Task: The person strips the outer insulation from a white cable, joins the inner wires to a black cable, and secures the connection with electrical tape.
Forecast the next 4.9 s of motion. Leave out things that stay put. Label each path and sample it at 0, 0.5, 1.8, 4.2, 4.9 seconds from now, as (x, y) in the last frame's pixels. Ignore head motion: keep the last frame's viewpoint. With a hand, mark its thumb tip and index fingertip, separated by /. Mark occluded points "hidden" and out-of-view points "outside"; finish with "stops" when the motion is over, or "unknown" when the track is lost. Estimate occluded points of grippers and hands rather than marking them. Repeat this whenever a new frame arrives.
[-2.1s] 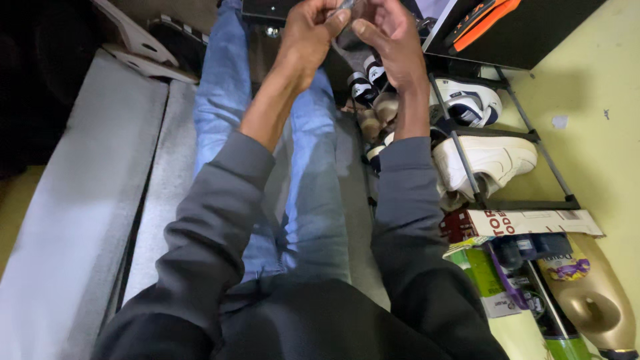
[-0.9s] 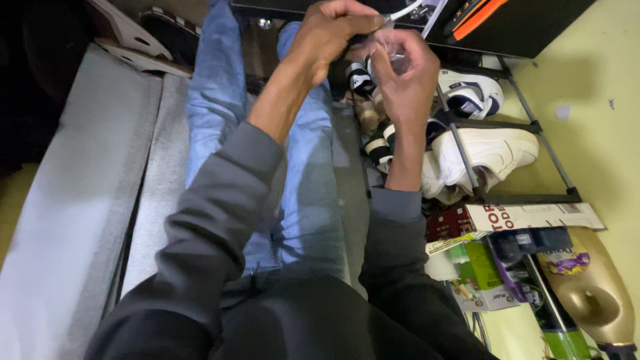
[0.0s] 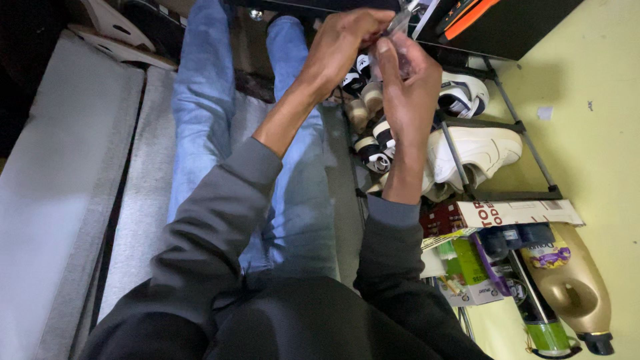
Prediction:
clear tape strip: (398, 30) (387, 31) hidden hidden (393, 12)
left hand: (368, 20)/(386, 18) (361, 55)/(378, 7) outside/(335, 4) (371, 5)/(354, 13) outside/(343, 1)
right hand: (380, 46)/(381, 34) (396, 52)/(395, 15) outside (387, 3)/outside (375, 13)/(385, 27)

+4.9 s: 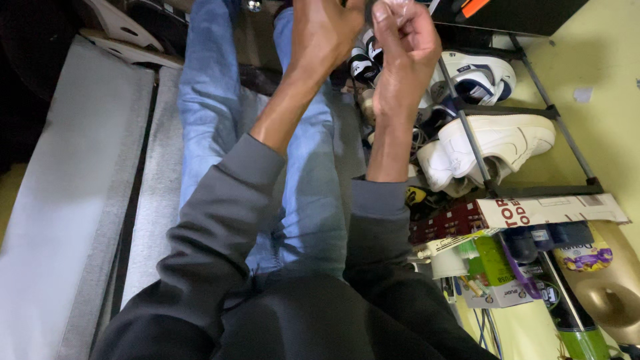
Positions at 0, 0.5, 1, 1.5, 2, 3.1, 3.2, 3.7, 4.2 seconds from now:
clear tape strip: (398, 8) (398, 2) (393, 3) (388, 3) (384, 4) outside outside outside hidden
right hand: (379, 10)/(390, 24) (390, 1)/(387, 7) (434, 4)/outside (397, 0)/outside (394, 10)/outside outside outside (396, 2)/(383, 7) outside

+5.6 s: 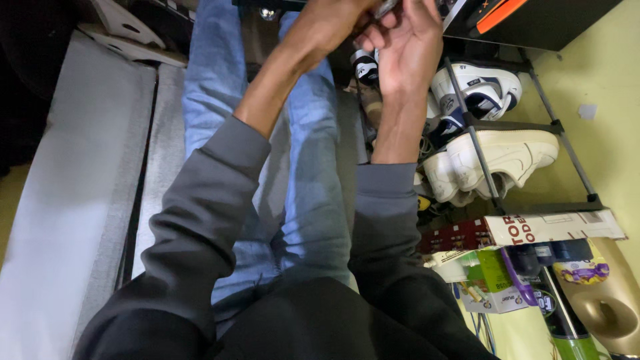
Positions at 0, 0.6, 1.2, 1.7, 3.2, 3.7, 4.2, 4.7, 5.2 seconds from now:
black cable with plug: hidden (369, 42) (365, 17) outside hidden hidden hidden hidden hidden
right hand: outside outside (335, 46)/outside (381, 2)/(357, 3) outside outside outside outside outside

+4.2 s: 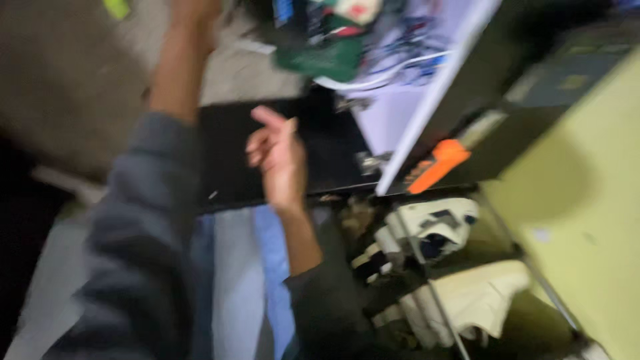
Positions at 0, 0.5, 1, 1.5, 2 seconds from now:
left hand: outside outside outside (159, 164)/(185, 162) (263, 128)/(268, 136)
right hand: (298, 122)/(259, 111) (295, 126)/(259, 113) (303, 132)/(270, 117) (301, 142)/(301, 124) (496, 54)/(571, 26)

